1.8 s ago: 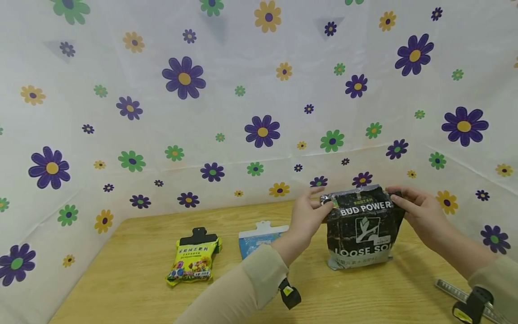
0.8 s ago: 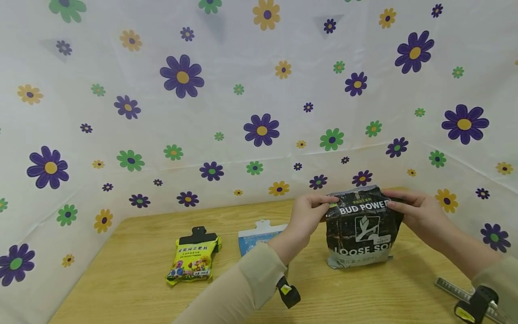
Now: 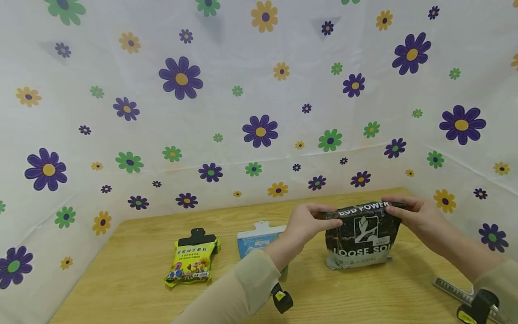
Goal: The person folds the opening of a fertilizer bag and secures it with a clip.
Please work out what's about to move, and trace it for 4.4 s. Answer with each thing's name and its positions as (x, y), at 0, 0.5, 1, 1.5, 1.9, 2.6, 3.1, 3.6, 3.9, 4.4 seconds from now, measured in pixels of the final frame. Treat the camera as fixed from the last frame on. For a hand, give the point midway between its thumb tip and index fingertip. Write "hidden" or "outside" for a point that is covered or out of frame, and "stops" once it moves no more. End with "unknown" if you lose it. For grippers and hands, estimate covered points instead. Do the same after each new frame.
left hand: (327, 212) (326, 211) (323, 212) (322, 215) (323, 213) (323, 215) (320, 219) (316, 219) (321, 218) (322, 214)

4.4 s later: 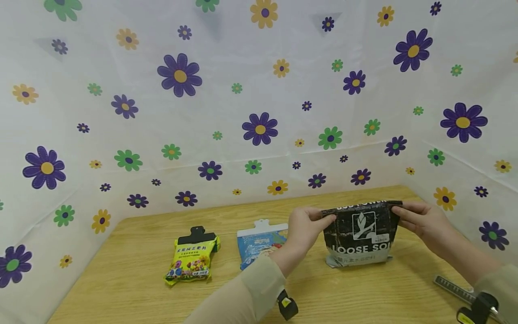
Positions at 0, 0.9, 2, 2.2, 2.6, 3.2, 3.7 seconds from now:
right hand: (375, 205) (383, 211) (395, 220) (398, 222) (404, 226) (416, 230) (425, 236)

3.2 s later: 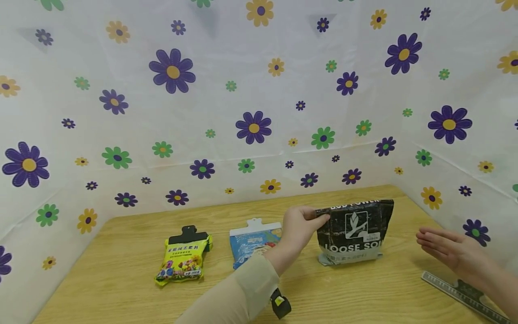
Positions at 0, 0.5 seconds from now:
right hand: (405, 228) (414, 234)

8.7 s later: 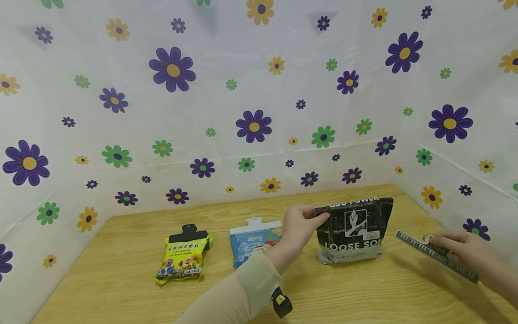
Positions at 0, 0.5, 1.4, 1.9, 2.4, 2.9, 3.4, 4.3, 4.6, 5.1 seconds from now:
long silver metal clip: hidden hidden (405, 233) (392, 229) (385, 226) (382, 217) (379, 212) (364, 201) stops

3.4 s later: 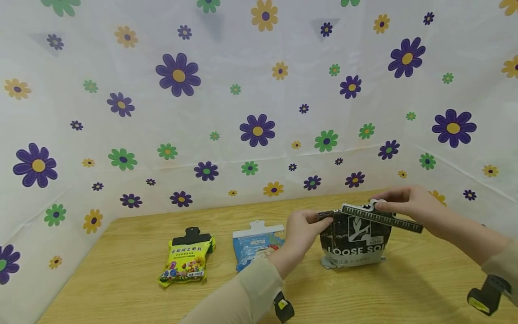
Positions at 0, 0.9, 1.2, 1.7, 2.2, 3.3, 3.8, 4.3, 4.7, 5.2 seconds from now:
long silver metal clip: (382, 216) (367, 205) (367, 204) (364, 204) (366, 204) (365, 210) (359, 211) stops
right hand: (358, 200) (347, 193) (346, 193) (345, 195) (348, 193) (346, 200) (339, 199) (338, 199) (339, 199) (343, 198)

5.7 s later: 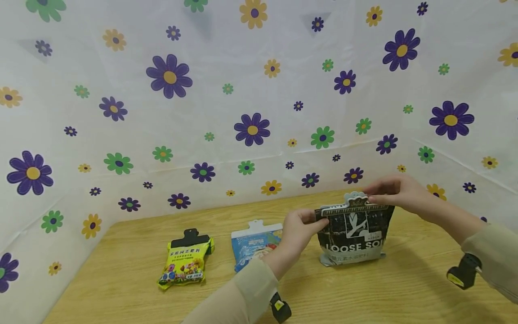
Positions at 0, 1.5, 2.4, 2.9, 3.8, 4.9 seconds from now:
right hand: (351, 193) (364, 205) (364, 209) (364, 209) (364, 208) (365, 213)

